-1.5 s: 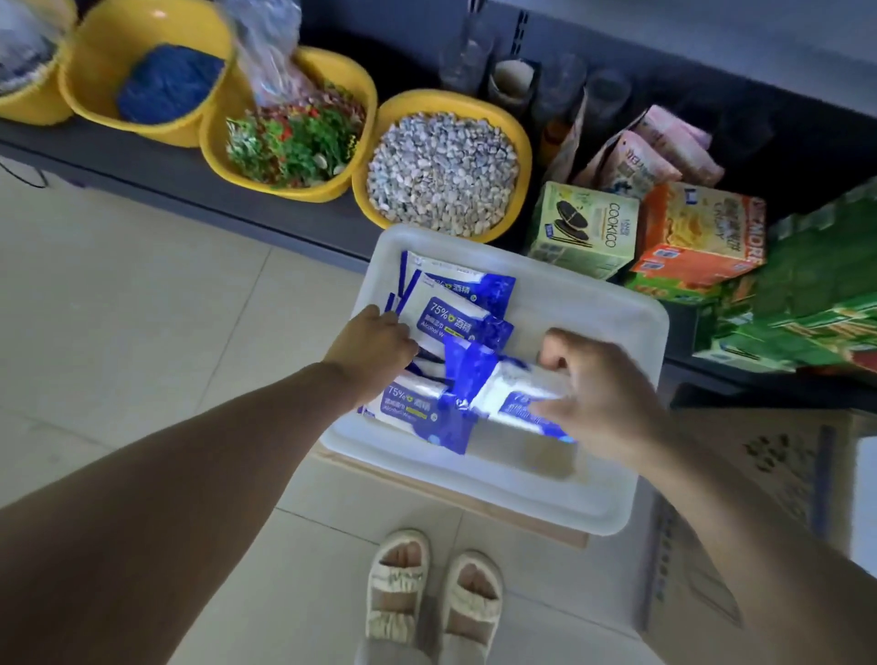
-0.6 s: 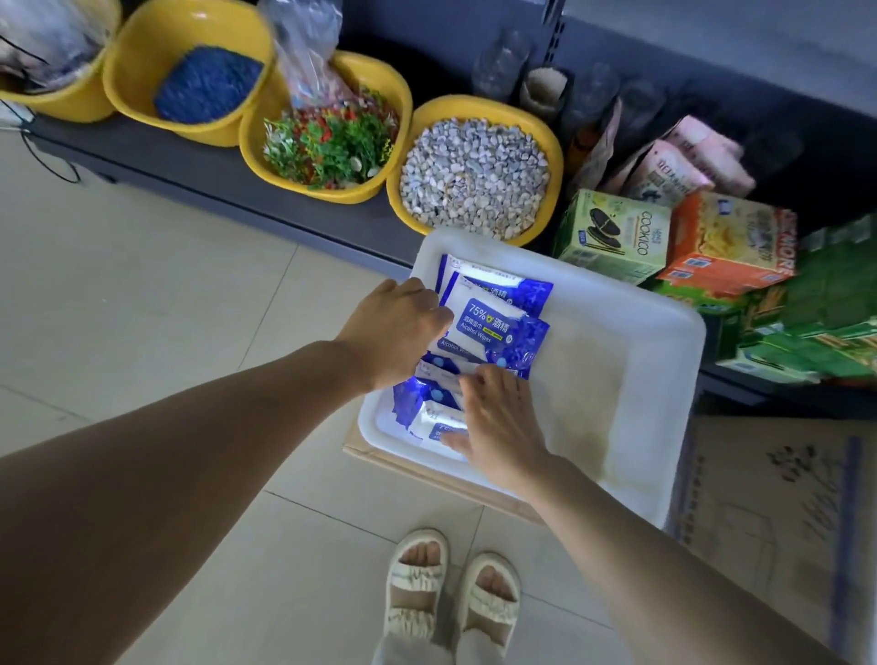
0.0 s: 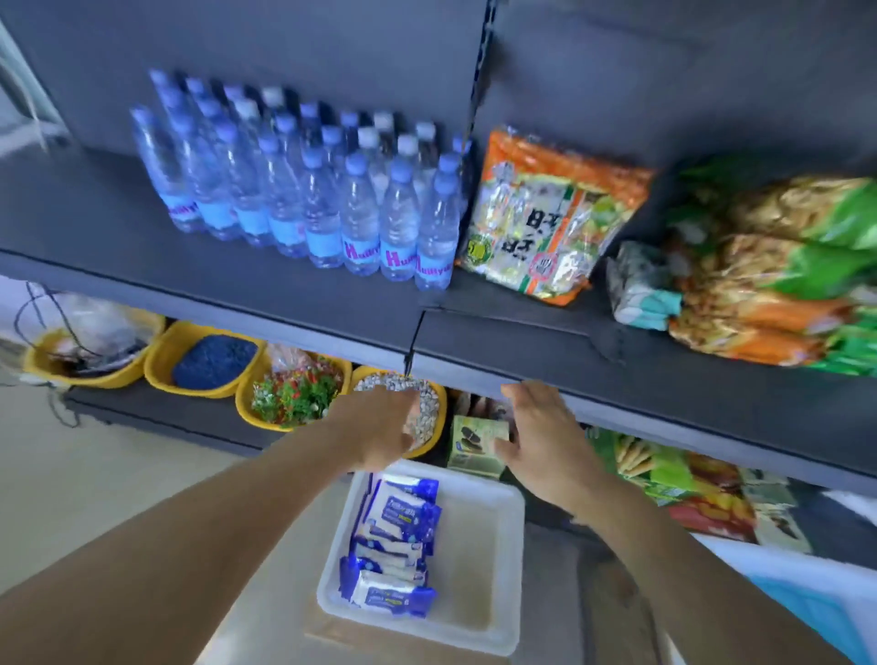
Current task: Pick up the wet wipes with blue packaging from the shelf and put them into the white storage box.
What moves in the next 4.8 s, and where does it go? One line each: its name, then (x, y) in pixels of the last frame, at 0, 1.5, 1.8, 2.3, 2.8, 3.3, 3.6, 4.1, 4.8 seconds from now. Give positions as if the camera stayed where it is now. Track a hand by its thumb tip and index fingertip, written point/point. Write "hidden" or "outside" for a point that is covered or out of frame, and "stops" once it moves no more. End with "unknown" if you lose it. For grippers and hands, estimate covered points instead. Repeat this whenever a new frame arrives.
left hand: (414, 430)/(418, 401) outside outside outside outside outside outside outside outside
right hand: (488, 429)/(498, 381) outside outside outside outside outside outside outside outside

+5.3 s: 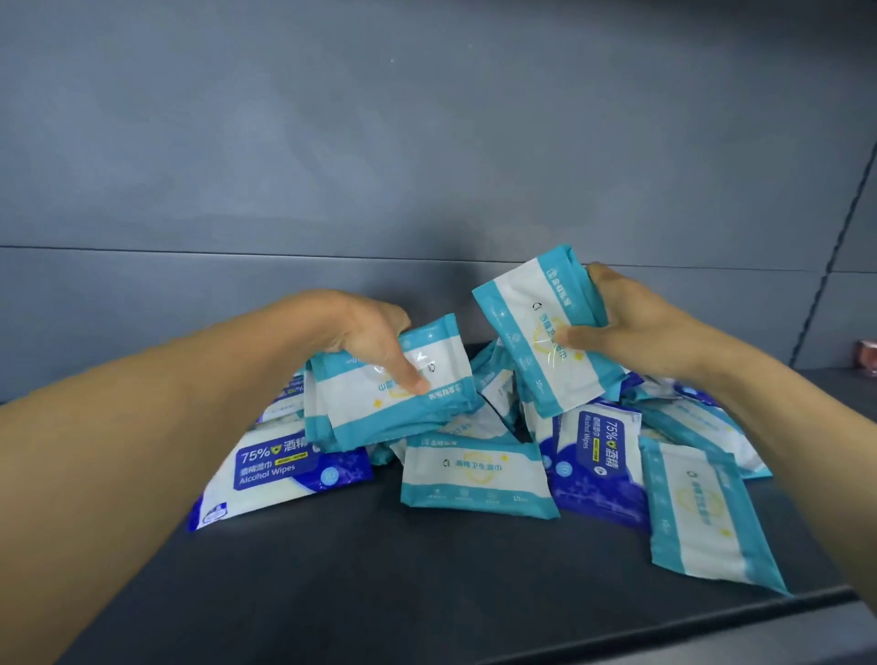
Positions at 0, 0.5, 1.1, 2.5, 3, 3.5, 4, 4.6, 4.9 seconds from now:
bunch of teal wet wipe packs: (392, 384) (226, 428) (181, 498) (192, 558) outside outside outside outside outside
bunch of teal wet wipe packs: (548, 330) (461, 453) (436, 504) (437, 532) outside outside outside outside outside
left hand: (423, 400)/(411, 384) (285, 432)/(277, 409) (265, 490)/(255, 451) (267, 547)/(269, 447) outside/(171, 609) outside outside outside outside
right hand: (550, 332)/(554, 291) (458, 449)/(469, 381) (431, 496)/(447, 402) (424, 509)/(475, 425) (493, 629)/(588, 567) outside outside outside outside

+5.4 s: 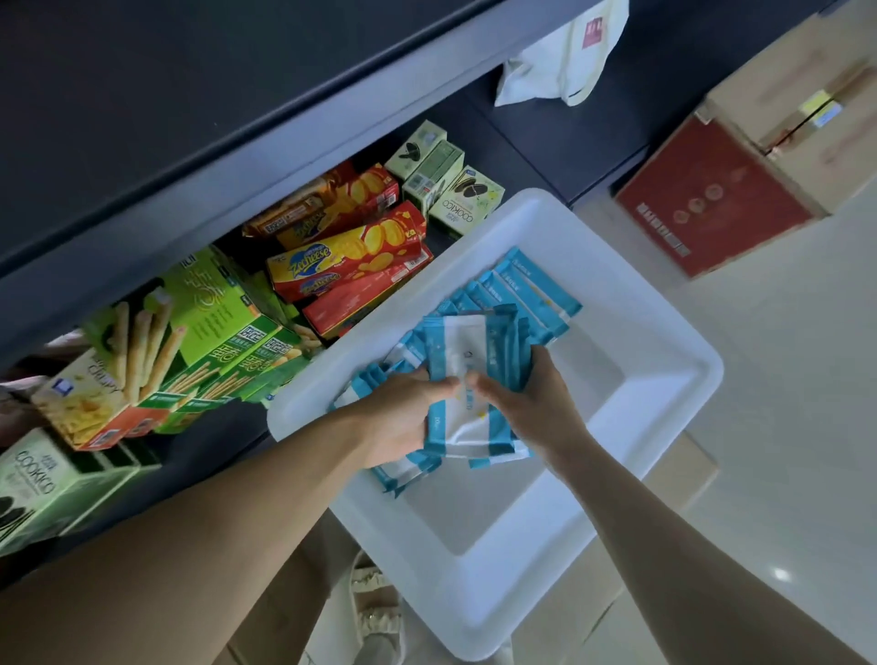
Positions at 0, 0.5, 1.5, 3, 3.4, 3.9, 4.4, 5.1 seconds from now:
bunch of teal wet wipe packs: (391, 446) (390, 431) (405, 431) (405, 431) (405, 431) hidden hidden hidden
bunch of teal wet wipe packs: (474, 385) (604, 354) (608, 341) (574, 298) (574, 298) hidden hidden hidden
left hand: (467, 379)/(476, 373) (466, 397)/(476, 353) (552, 302)/(551, 278) (477, 316)/(487, 269) unknown
right hand: (465, 375)/(500, 356) (587, 359)/(620, 329) (611, 362)/(629, 337) (554, 298)/(567, 240) unknown

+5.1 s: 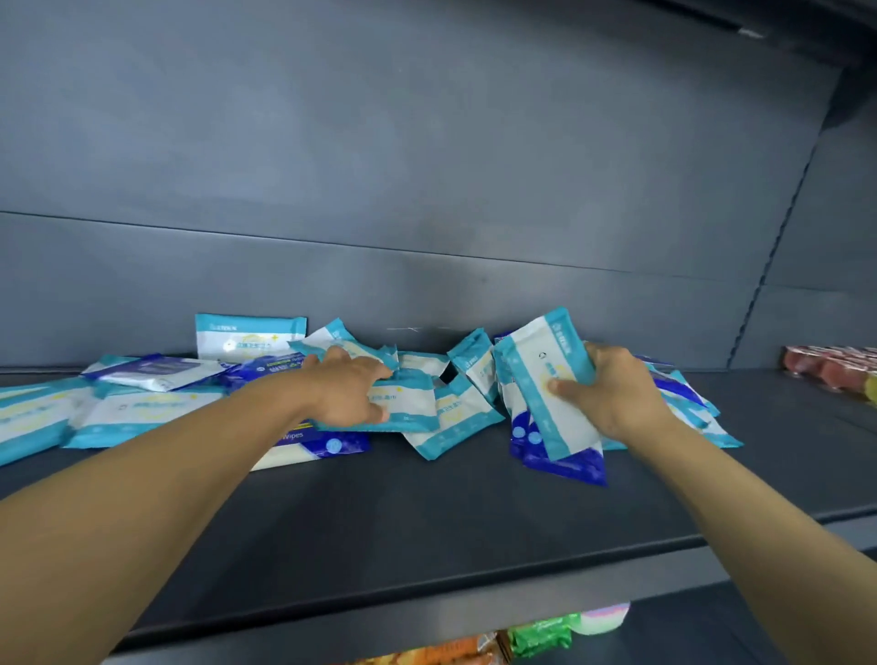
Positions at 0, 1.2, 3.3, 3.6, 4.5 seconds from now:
bunch of teal wet wipe packs: (384, 402) (333, 362) (336, 367) (335, 371) (353, 433)
bunch of teal wet wipe packs: (551, 384) (456, 418) (482, 372) (473, 316) (491, 423)
left hand: (385, 407)/(393, 366) (341, 355)/(359, 348) (361, 338)/(358, 340) (362, 349)/(354, 352) (363, 396)/(360, 384)
right hand: (547, 375)/(559, 365) (446, 404)/(428, 377) (475, 371)/(465, 354) (473, 319)/(480, 301) (459, 412)/(478, 377)

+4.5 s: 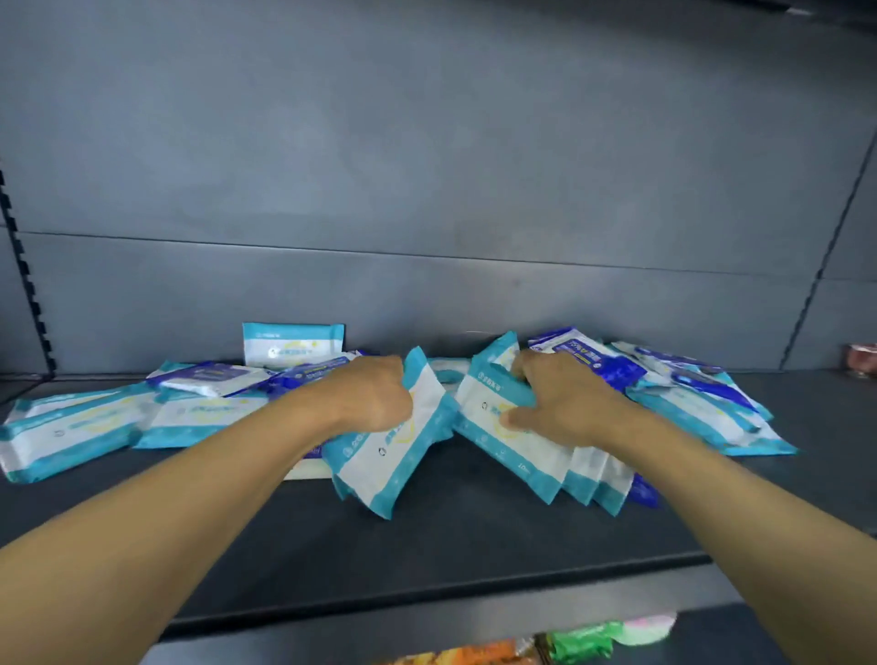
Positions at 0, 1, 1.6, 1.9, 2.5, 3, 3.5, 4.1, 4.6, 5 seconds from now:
bunch of teal wet wipe packs: (391, 436) outside outside outside outside outside outside outside hidden hidden
bunch of teal wet wipe packs: (528, 428) (794, 609) outside outside outside outside outside outside hidden hidden
left hand: (400, 400)/(397, 389) (621, 569)/(570, 432) outside outside outside outside outside outside outside (647, 523)/(628, 485)
right hand: (495, 417)/(514, 382) (749, 566)/(786, 509) outside outside outside outside outside outside outside (819, 538)/(803, 463)

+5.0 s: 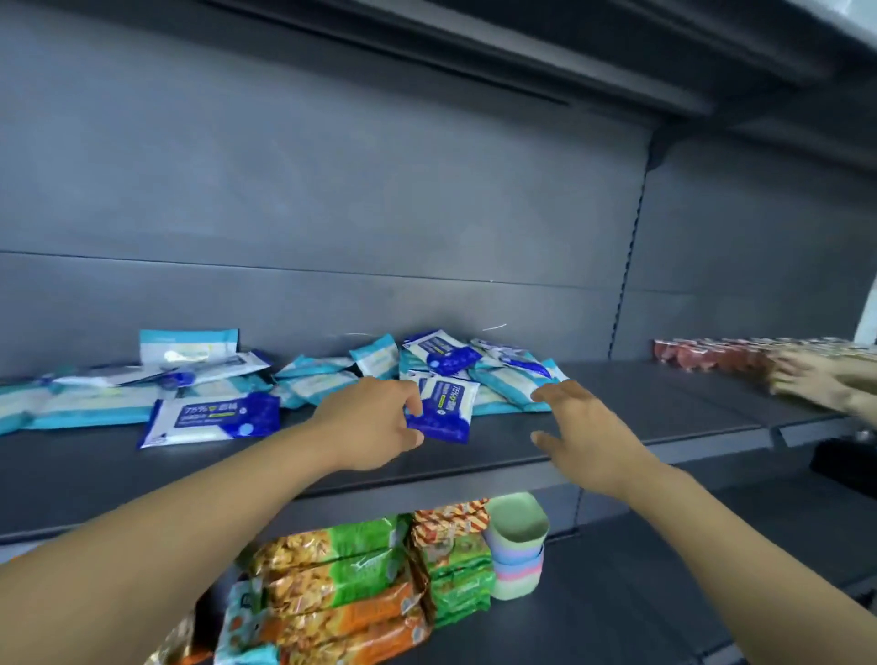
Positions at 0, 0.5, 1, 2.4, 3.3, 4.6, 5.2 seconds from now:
bunch of teal wet wipe packs: (375, 358) (374, 355) (386, 364) (322, 367) (333, 362) (292, 351) (327, 377)
bunch of teal wet wipe packs: (513, 384) (494, 375) (496, 374) (463, 356) (404, 348) (362, 387) (424, 362)
left hand: (424, 429)/(420, 411) (364, 359)/(357, 338) (377, 357)/(372, 349) (313, 356)/(307, 361) (331, 352)/(317, 358) (305, 343)/(287, 350) (340, 371)/(319, 369)
right hand: (530, 431)/(532, 391) (494, 370)/(495, 352) (492, 383)/(480, 359) (450, 343)/(461, 343) (394, 337)/(404, 329) (355, 378)/(369, 369) (418, 349)/(428, 344)

